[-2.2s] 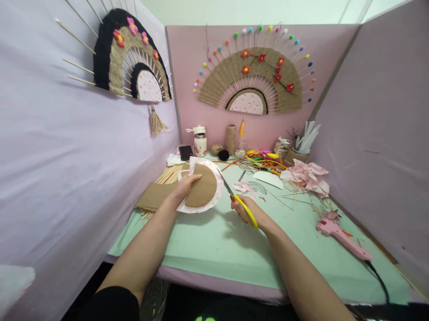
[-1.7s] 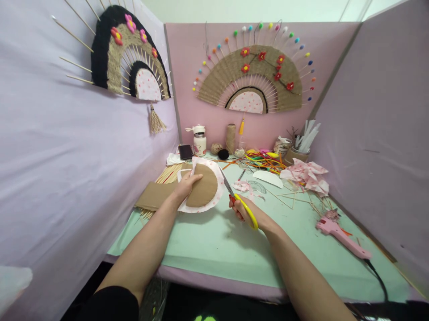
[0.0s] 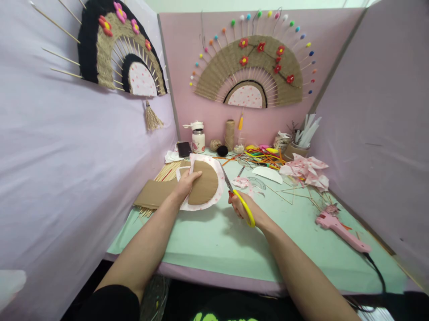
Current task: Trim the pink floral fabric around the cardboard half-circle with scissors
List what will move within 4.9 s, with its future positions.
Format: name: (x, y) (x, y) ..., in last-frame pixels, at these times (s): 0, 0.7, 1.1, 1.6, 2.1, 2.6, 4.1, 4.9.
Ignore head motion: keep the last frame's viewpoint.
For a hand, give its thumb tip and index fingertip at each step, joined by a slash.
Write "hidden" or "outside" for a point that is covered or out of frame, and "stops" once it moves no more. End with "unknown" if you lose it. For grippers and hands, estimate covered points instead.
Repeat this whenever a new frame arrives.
left hand: (202, 171)/(203, 169) (202, 170)/(202, 170) (202, 171)/(202, 170) (203, 171)/(204, 170) (203, 171)/(203, 169) (210, 178)/(211, 174) (203, 173)/(205, 168) (203, 175)/(205, 167)

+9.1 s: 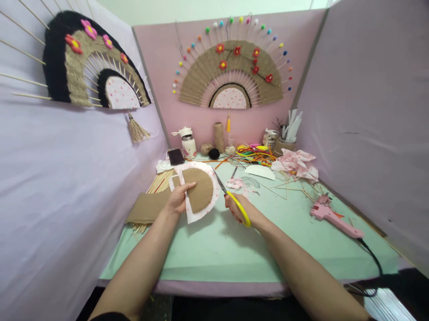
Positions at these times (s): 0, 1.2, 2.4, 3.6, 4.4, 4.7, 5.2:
cardboard half-circle with pink floral fabric: (198, 189) (199, 192) (192, 185) (184, 187) (182, 184) (183, 184) (185, 189)
scissors with yellow and red handles: (227, 193) (232, 187) (228, 188) (215, 190) (212, 195) (214, 196) (215, 199)
left hand: (196, 184)/(199, 176) (197, 188)/(199, 178) (195, 188)/(194, 173) (183, 180)/(186, 170) (178, 175)/(183, 169) (178, 174)/(184, 170) (182, 182)/(188, 176)
right hand: (221, 197)/(228, 207) (233, 180)/(224, 197) (226, 185)/(233, 206) (213, 207)/(214, 201) (212, 207)/(206, 207) (220, 202)/(208, 208) (216, 207)/(212, 210)

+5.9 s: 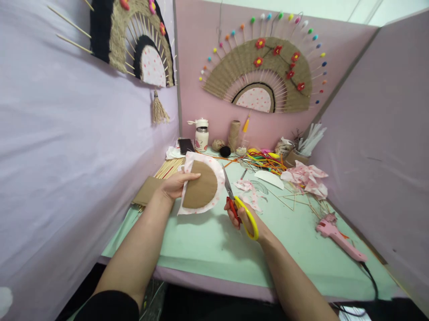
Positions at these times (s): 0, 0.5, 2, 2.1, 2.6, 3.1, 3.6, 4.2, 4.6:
right hand: (236, 205)/(226, 209) (237, 206)/(228, 211) (236, 211)/(226, 210) (236, 211)/(226, 210) (233, 211)/(226, 210) (232, 209)/(228, 212) (228, 209)/(232, 214) (231, 210)/(228, 213) (233, 212)/(227, 214)

